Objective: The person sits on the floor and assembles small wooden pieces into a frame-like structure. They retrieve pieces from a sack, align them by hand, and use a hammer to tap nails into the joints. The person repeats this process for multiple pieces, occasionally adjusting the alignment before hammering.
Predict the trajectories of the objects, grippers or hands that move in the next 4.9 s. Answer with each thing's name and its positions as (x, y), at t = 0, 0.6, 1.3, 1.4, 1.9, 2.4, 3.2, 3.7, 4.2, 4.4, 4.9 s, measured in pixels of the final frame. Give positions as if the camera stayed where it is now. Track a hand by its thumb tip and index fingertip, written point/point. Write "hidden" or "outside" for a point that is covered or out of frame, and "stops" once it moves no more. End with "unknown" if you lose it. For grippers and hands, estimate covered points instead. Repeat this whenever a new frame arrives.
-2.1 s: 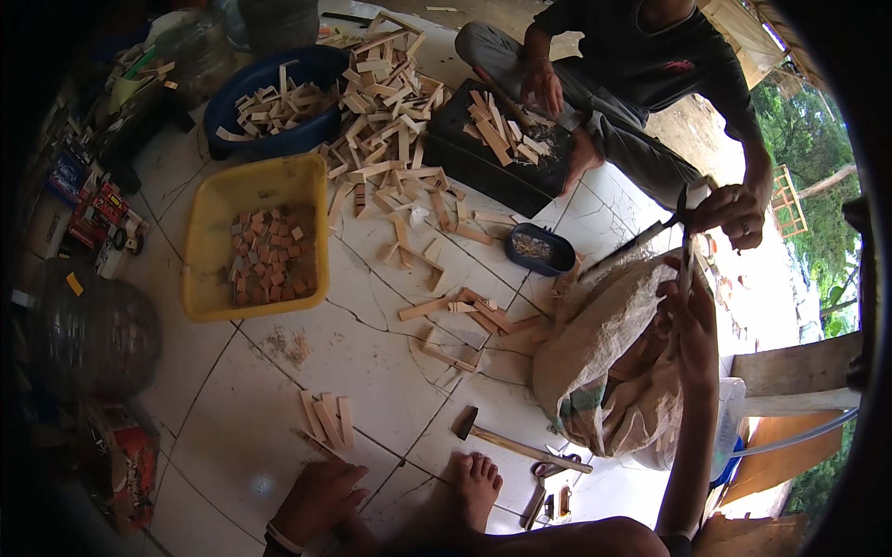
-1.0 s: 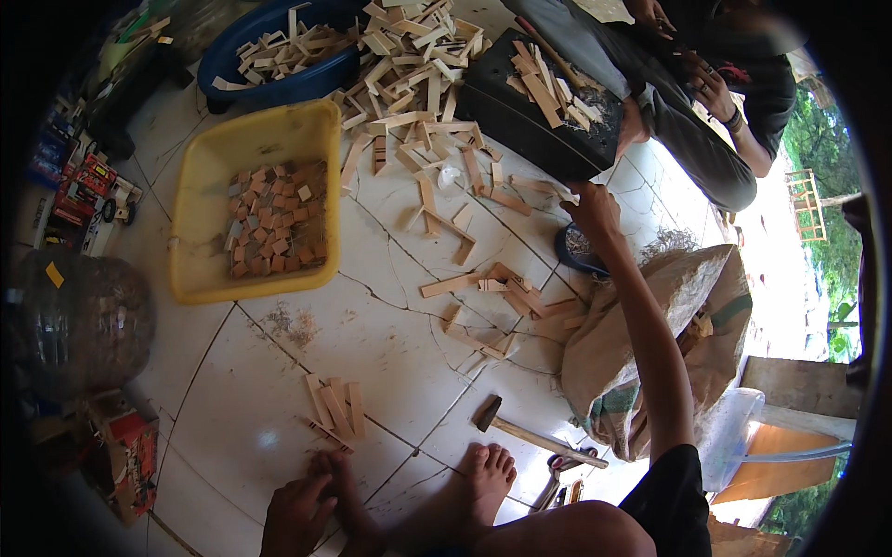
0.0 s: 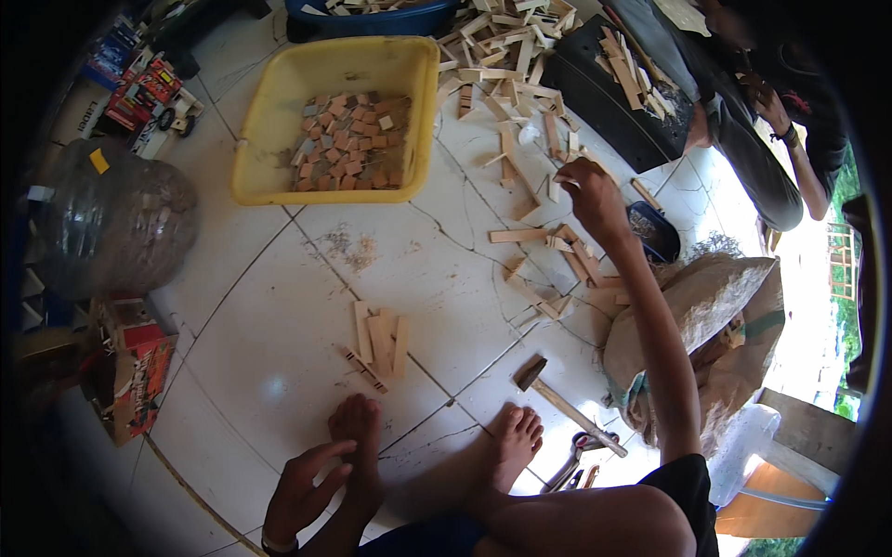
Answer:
short flat wooden piece: (564, 178) (569, 189) (545, 230) (541, 218) hidden hidden (425, 378) (401, 349) (407, 364) (407, 368) hidden
short flat wooden piece: hidden hidden hidden hidden (570, 142) (553, 213) (467, 338) (441, 341) (420, 354) (416, 355) (426, 343)
left hand: (349, 469)/(349, 444) (375, 455)/(380, 429) (455, 421)/(462, 405) (452, 432)/(456, 415) (410, 418)/(414, 407) (425, 415)/(427, 401) (400, 371)/(416, 362) (381, 355)/(393, 336) (398, 371)/(408, 353) (404, 376)/(404, 346) (415, 365)/(403, 320)
right hand: (564, 185)/(560, 177) (558, 202)/(565, 191) (540, 244)/(540, 226) (550, 229)/(546, 212) (561, 147)/(580, 147) (526, 224)/(534, 230) (454, 359)/(451, 347) (445, 339)/(439, 323) (424, 353)/(422, 342) (421, 356)/(418, 344) (434, 348)/(433, 342)

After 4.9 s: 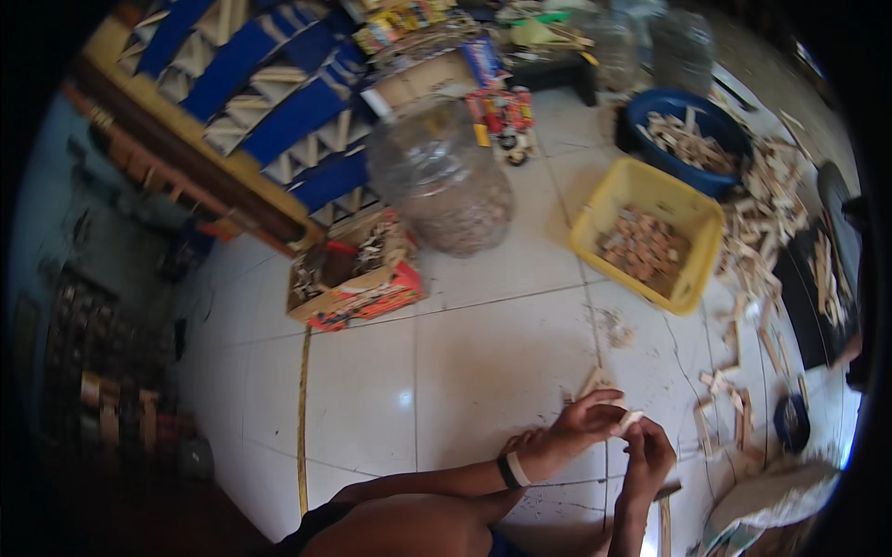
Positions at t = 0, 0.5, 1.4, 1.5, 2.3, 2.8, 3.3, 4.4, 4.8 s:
short flat wooden piece: hidden hidden (616, 417) (615, 423) (613, 431) (615, 434) (610, 437) (663, 362) (663, 362)
short flat wooden piece: (630, 419) (634, 415) (616, 422) (615, 427) (612, 436) (616, 436) (610, 440) (644, 462) (649, 459)
left hand: (617, 428)/(623, 396) (623, 427)/(631, 400) (603, 423)/(612, 398) (605, 425)/(614, 400) (602, 436)/(615, 409) (605, 440)/(620, 416) (605, 434)/(618, 419) (558, 418)/(560, 393) (540, 409)/(555, 400)
right hand: (633, 425)/(632, 422) (635, 424)/(636, 422) (606, 453)/(623, 421) (607, 455)/(625, 426) (601, 458)/(622, 436) (601, 458)/(618, 440) (594, 459)/(624, 427) (636, 456)/(645, 445) (644, 462)/(659, 445)

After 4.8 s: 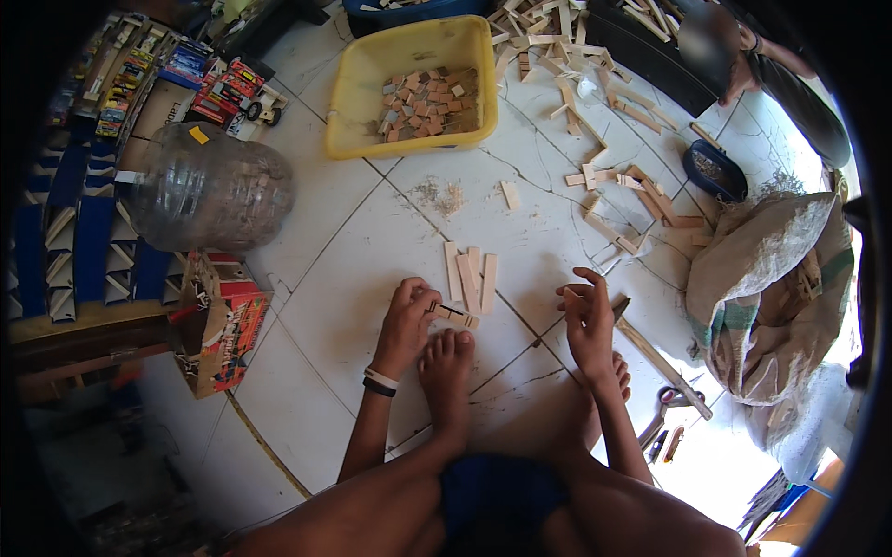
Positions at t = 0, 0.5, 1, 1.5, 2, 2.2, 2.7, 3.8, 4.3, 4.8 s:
short flat wooden piece: (573, 294) (560, 298) (558, 297) (588, 252) (572, 247) (566, 250) stops
wooden strip with dark stripes: (453, 315) (456, 314) (471, 297) (539, 265) (551, 266) (545, 266) (540, 267) (541, 268) (542, 268) (538, 260)
left hand: (430, 316)/(436, 300) (432, 316)/(434, 311) (444, 309)/(442, 294) (538, 271)/(547, 246) (552, 271)/(552, 259) (551, 272)/(549, 260) (549, 271)/(546, 257) (549, 271)/(547, 256) (549, 271)/(547, 256) (540, 267)/(545, 255)
right hand: (571, 299)/(573, 274) (557, 301)/(559, 281) (555, 300)/(555, 284) (580, 256)/(586, 244) (572, 245)/(569, 245) (569, 246)/(568, 243) (566, 248)/(565, 249) (567, 248)/(566, 249) (565, 248)/(568, 249) (560, 245)/(567, 248)

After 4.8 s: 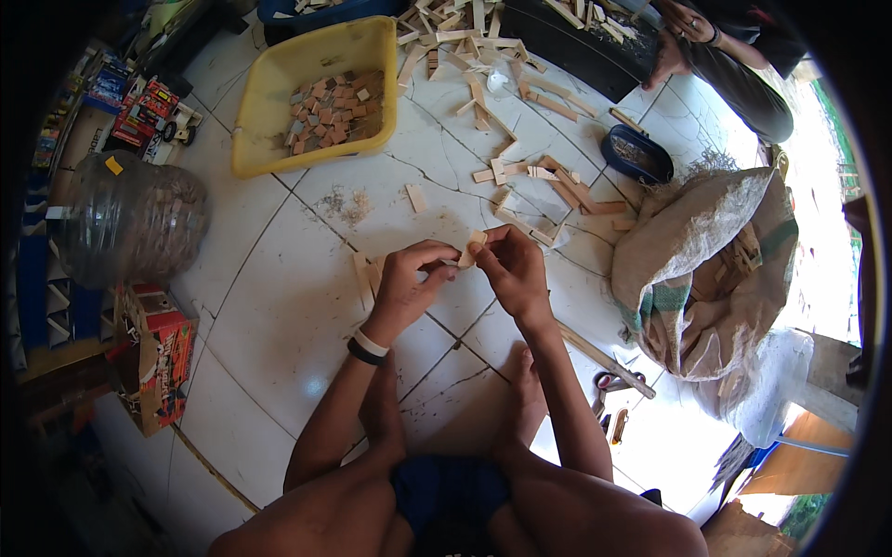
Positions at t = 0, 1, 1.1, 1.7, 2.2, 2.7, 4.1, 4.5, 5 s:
short flat wooden piece: (471, 251) (472, 249) (472, 250) (468, 250) (475, 254) (494, 245) (470, 249) stops
left hand: (452, 269)/(456, 255) (454, 271)/(456, 258) (454, 270)/(457, 259) (448, 272)/(452, 265) (457, 281)/(458, 273) (479, 272)/(477, 267) (453, 273)/(455, 265) stops
right hand: (470, 244)/(478, 247) (470, 247)/(477, 245) (470, 246)/(477, 245) (627, 152)/(627, 143) (624, 141)/(632, 139) (613, 133)/(624, 121) (570, 226)/(578, 231) (505, 261)/(503, 260) (487, 259)/(487, 253)

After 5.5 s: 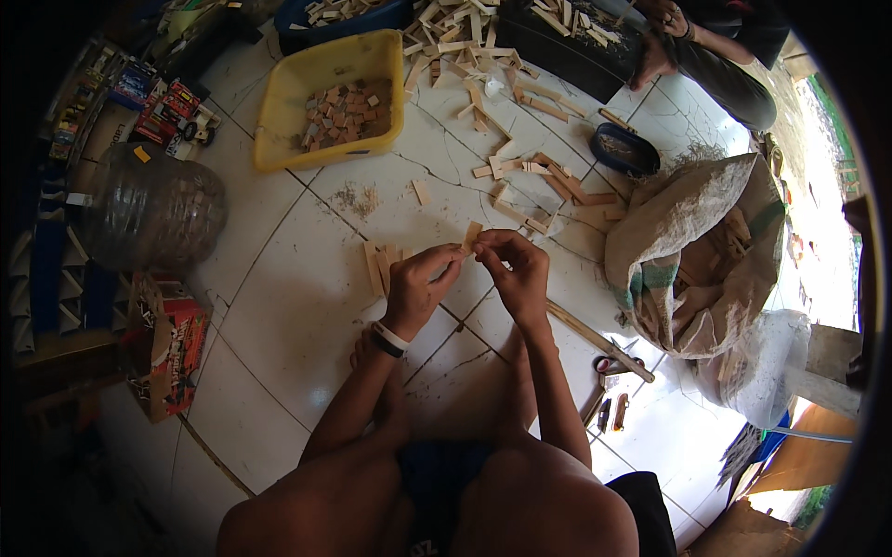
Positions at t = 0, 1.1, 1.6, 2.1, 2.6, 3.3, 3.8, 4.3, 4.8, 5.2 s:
wooden-handled hammer: (585, 331) (585, 331) (580, 328) (575, 324) (578, 317) (541, 305) stops
right hand: (478, 247)/(479, 239) (477, 269)/(474, 258) (471, 264)/(453, 242) (560, 312)/(566, 289) (576, 328)/(582, 314) (545, 329)/(537, 292) stops

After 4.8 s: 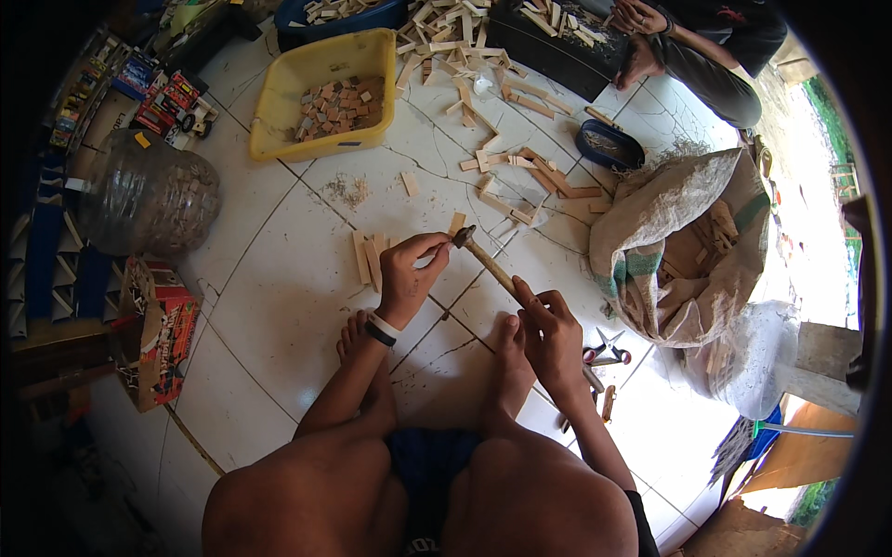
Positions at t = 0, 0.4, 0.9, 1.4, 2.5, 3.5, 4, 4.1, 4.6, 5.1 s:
wooden-handled hammer: (521, 292) (522, 289) (517, 289) (518, 289) (498, 300) stops
left hand: (444, 246)/(445, 236) (444, 246)/(445, 236) (443, 246)/(443, 235) (445, 245)/(444, 235) (442, 241)/(444, 231) (447, 249)/(440, 213) (447, 243)/(448, 223) (447, 243)/(449, 223) (446, 240)/(447, 226) (424, 238)/(427, 224)
right hand: (521, 321)/(516, 280) (524, 319)/(517, 276) (522, 316)/(512, 277) (524, 317)/(515, 277) (474, 230)/(483, 212) (456, 222)/(461, 216) (459, 220)/(462, 214) (459, 220)/(462, 214) (457, 222)/(461, 214) (447, 220)/(454, 211)

